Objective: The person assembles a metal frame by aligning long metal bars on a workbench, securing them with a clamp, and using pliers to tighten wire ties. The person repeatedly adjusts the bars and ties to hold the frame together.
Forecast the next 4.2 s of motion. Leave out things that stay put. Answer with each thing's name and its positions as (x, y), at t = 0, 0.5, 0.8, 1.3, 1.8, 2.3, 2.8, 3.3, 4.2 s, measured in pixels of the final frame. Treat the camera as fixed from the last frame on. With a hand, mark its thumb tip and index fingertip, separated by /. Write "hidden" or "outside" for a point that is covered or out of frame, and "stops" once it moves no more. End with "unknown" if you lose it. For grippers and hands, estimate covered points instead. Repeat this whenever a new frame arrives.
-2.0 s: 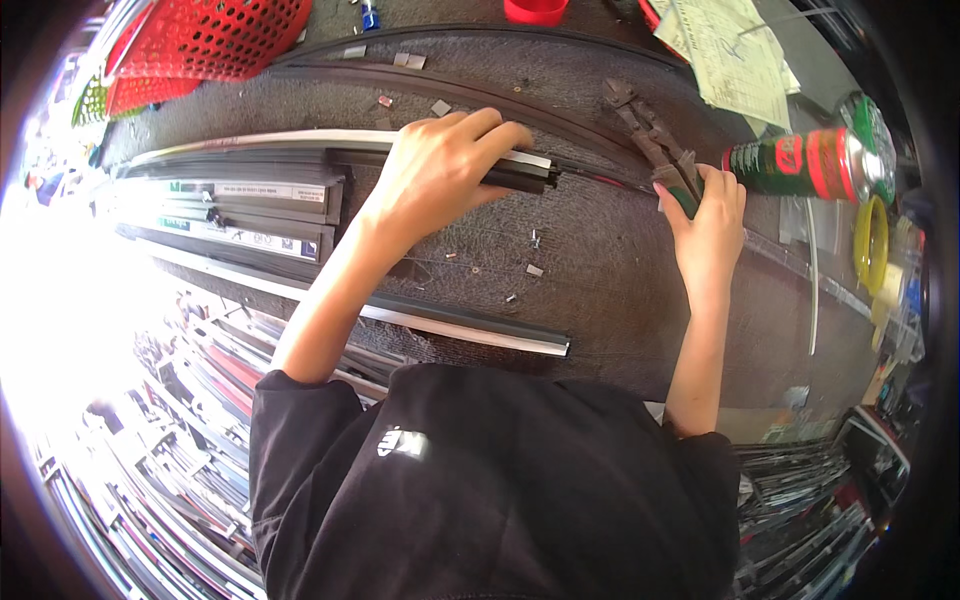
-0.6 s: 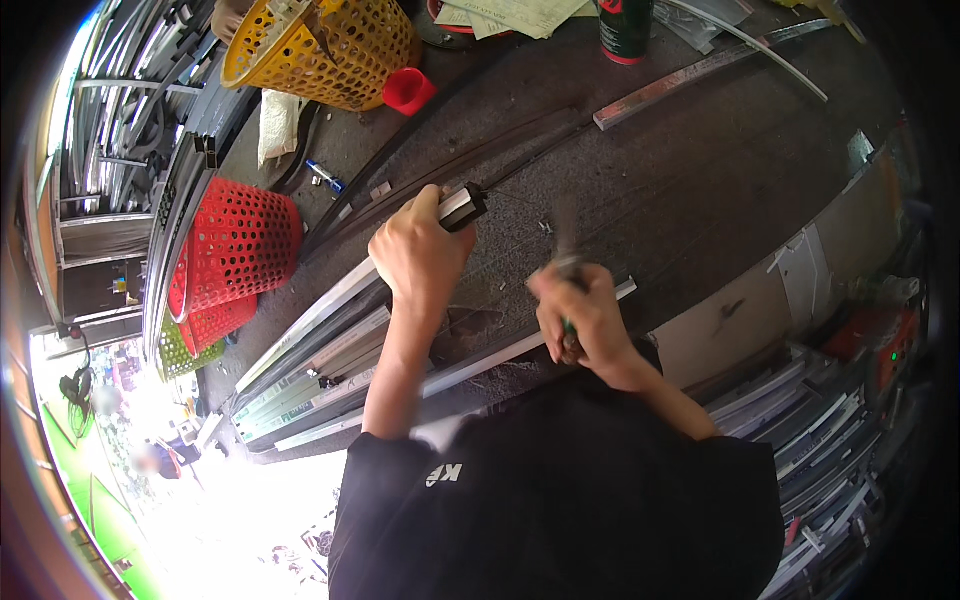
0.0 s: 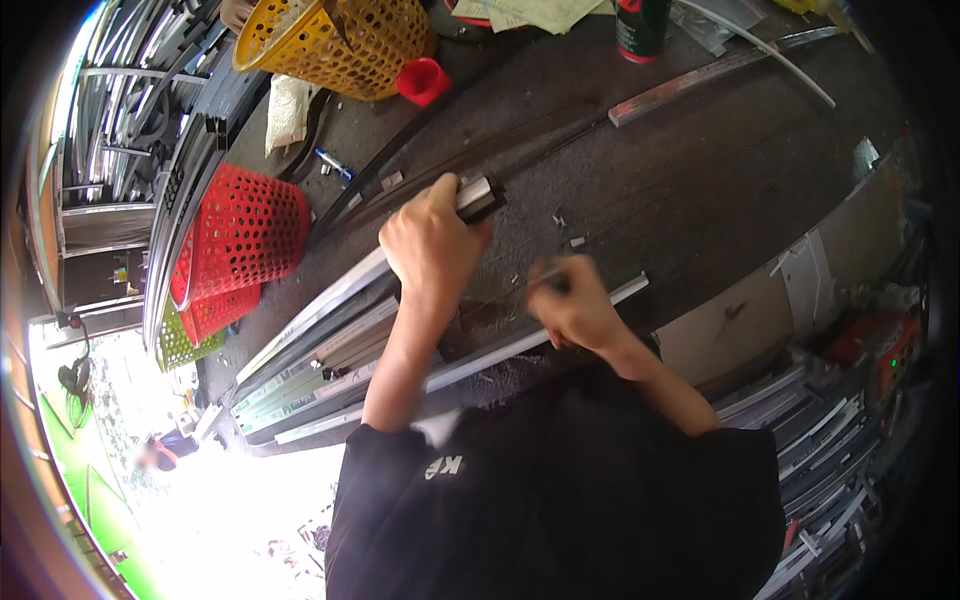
rusty snips with green handles: (554, 276) (529, 252) (611, 159) (543, 246) (620, 169) (622, 218) (759, 134) (842, 106) (825, 89)
left hand: (472, 211)/(452, 196) (468, 207)/(450, 195) (481, 206)/(458, 194) (476, 215)/(460, 197) (477, 215)/(456, 194) (480, 211)/(463, 202) (505, 202)/(480, 177) (367, 256)/(365, 255) (342, 338)/(320, 321)
right hand: (532, 287)/(538, 297) (530, 314)/(541, 318) (568, 204)/(550, 188) (535, 280)/(551, 295) (563, 205)/(557, 201) (562, 223)/(566, 239) (723, 127)/(727, 129) (824, 75)/(824, 82) (799, 52)/(820, 55)

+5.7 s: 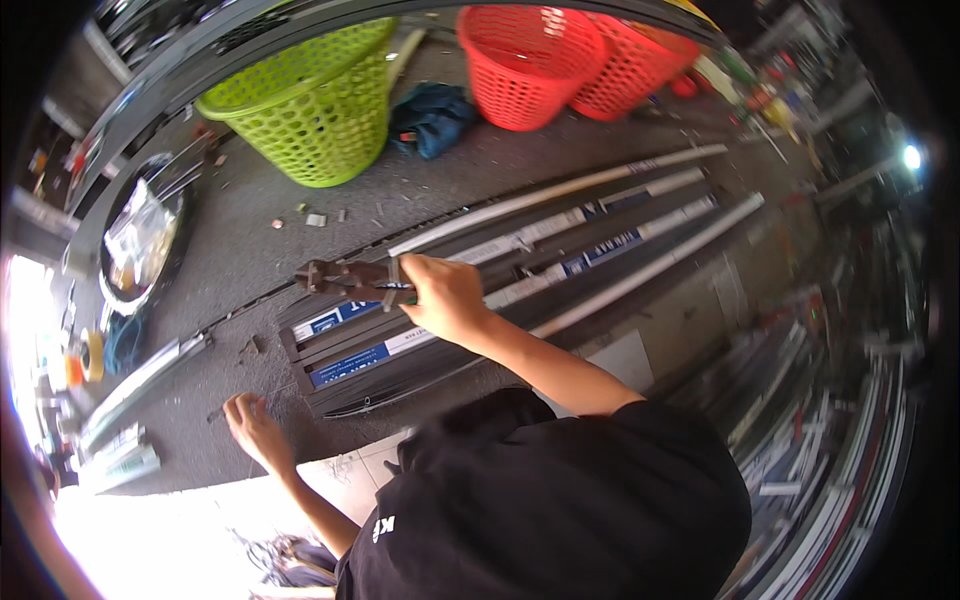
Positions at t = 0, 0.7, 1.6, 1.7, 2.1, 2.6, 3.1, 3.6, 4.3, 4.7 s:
rusty snips with green handles: (367, 280) (372, 269) (373, 255) (373, 252) (371, 253) (377, 251) (374, 253) (372, 253) (370, 255) (529, 261)
left hand: (261, 401)/(255, 402) (264, 384)/(256, 384) (276, 381)/(279, 384) (264, 380)/(274, 387) (230, 373)/(243, 398) (249, 410)/(251, 419) (242, 375)/(242, 373) (241, 384)/(237, 383) (170, 461)/(172, 465) (269, 387)/(255, 380)
right hand: (401, 299)/(413, 277) (401, 287)/(406, 268) (402, 279)/(409, 259) (401, 278)/(410, 257) (396, 283)/(407, 264) (404, 280)/(416, 264) (399, 281)/(409, 266) (396, 283)/(407, 266) (394, 286)/(407, 267) (516, 292)/(528, 286)

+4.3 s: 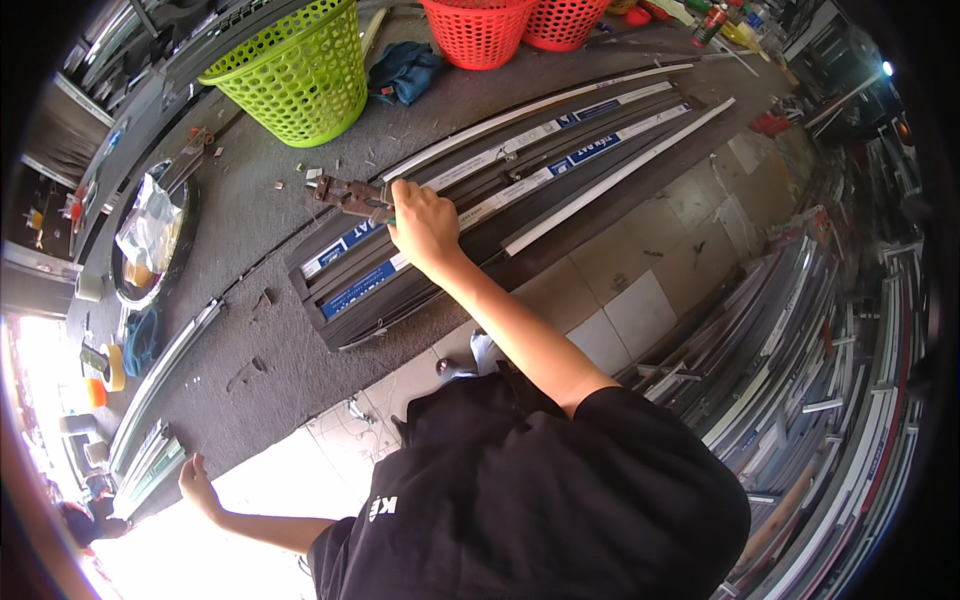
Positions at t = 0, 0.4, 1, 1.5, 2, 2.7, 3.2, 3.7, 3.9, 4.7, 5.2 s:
rusty snips with green handles: (367, 201) (512, 162) (681, 162) (684, 162) (668, 126) (589, 117) (595, 133) stops
long thin wire: hidden hidden hidden hidden hidden (253, 362) (253, 362) (253, 362) (253, 362) (452, 136) (599, 119)
left hand: (196, 454)/(199, 460) (283, 338)/(269, 334) (629, 197)/(633, 171) (622, 201)/(632, 178) (549, 252)/(546, 191) (412, 264)/(353, 243) (439, 259)/(402, 218) unknown
right hand: (394, 224)/(403, 199) (506, 192)/(517, 187) (656, 168)/(667, 175) (659, 171)/(669, 175) (650, 133)/(653, 141) (586, 140)/(608, 127) unknown

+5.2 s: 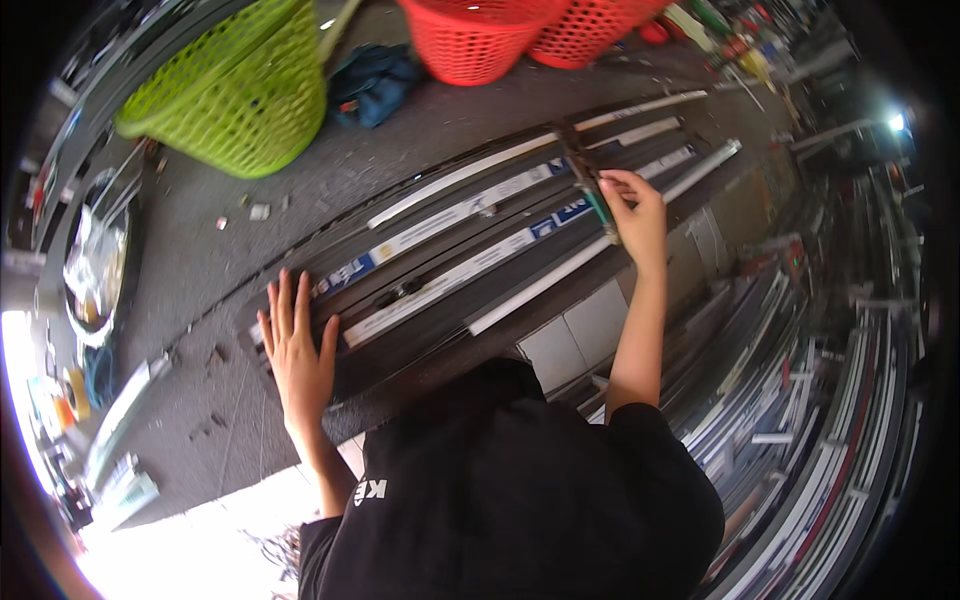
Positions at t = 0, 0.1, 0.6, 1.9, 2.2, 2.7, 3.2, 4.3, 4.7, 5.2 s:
long thin wire: (600, 178) (652, 180) hidden (269, 433) (323, 436) (402, 434) (583, 460) (710, 520) (614, 494) (568, 444)
left hand: (330, 318)/(302, 273) (329, 316)/(297, 272) (316, 287)/(278, 264) (206, 464)/(206, 458) (284, 512)/(300, 501) (248, 533)/(271, 541) (247, 587)/(213, 559) outside/(791, 589) outside/(800, 574) (608, 434)/(604, 403)
right hand: (603, 182)/(605, 175) (650, 184)/(650, 181) (684, 134)/(681, 123) (699, 201)/(710, 194) (580, 325)/(574, 300) (562, 408)/(555, 404) (817, 348)/(806, 336) unknown

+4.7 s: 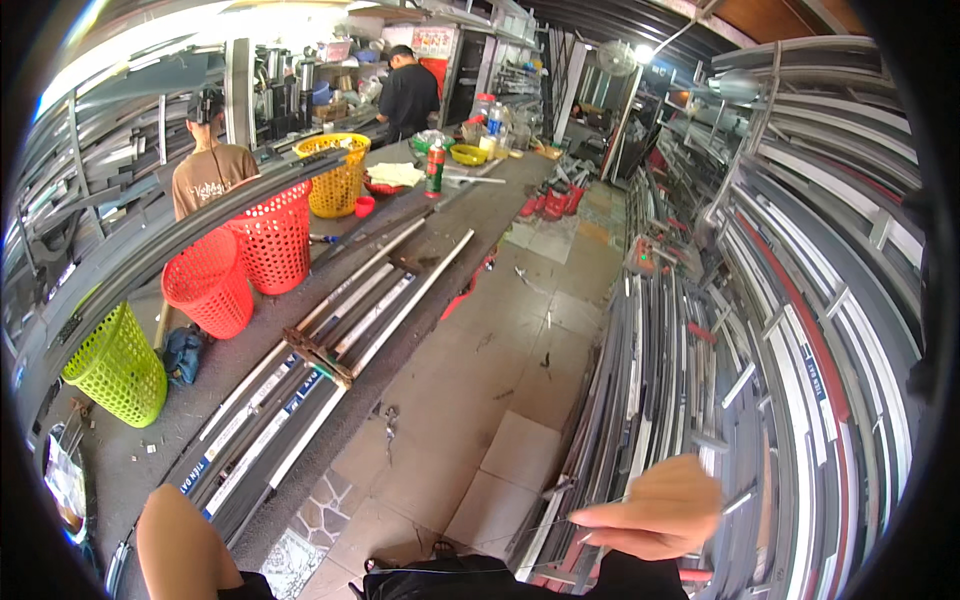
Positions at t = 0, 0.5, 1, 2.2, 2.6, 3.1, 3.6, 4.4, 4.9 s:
long thin wire: (450, 570) (402, 566) (381, 563) (409, 545) (390, 536) (324, 551) (325, 534) (285, 515) (311, 494)
left hand: (344, 583)/(357, 526) (358, 513)/(361, 496) unknown
right hand: (593, 541)/(588, 524) (361, 531)/(351, 517) (479, 375)/(477, 382) (488, 360)/(492, 365) (399, 492)/(400, 491) (371, 495)/(347, 475) unknown

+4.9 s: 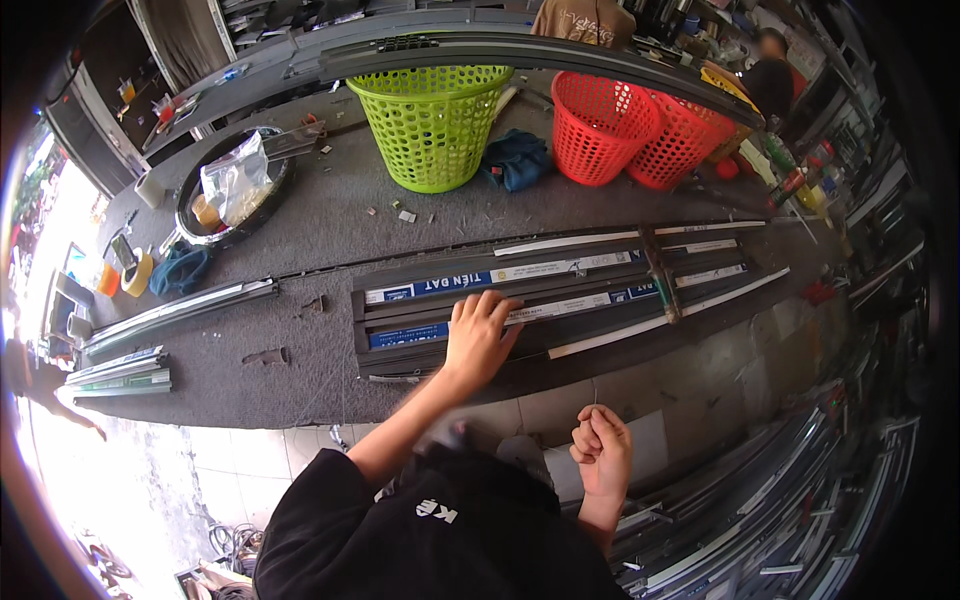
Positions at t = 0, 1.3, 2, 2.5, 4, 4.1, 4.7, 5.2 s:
long thin wire: (595, 397) (610, 335) (598, 361) (595, 358) (470, 379) (457, 382) (448, 379) (438, 379)
small black plastic fitting: hidden (600, 331) (605, 340) hidden (508, 391) (497, 396) (488, 398) (474, 394)
left hand: (518, 326)/(517, 311) (594, 320)/(610, 324) (604, 314)/(599, 318) (571, 290)/(566, 276) (431, 385)/(429, 369) (424, 385)/(423, 373) (427, 385)/(423, 378) (426, 378)/(420, 370)
right hand: (596, 410)/(582, 419) (610, 337)/(600, 347) (618, 314)/(598, 317) (602, 304)/(596, 308) (478, 381)/(478, 384) (465, 388)/(467, 386) (457, 388)/(459, 386) (444, 385)/(448, 384)

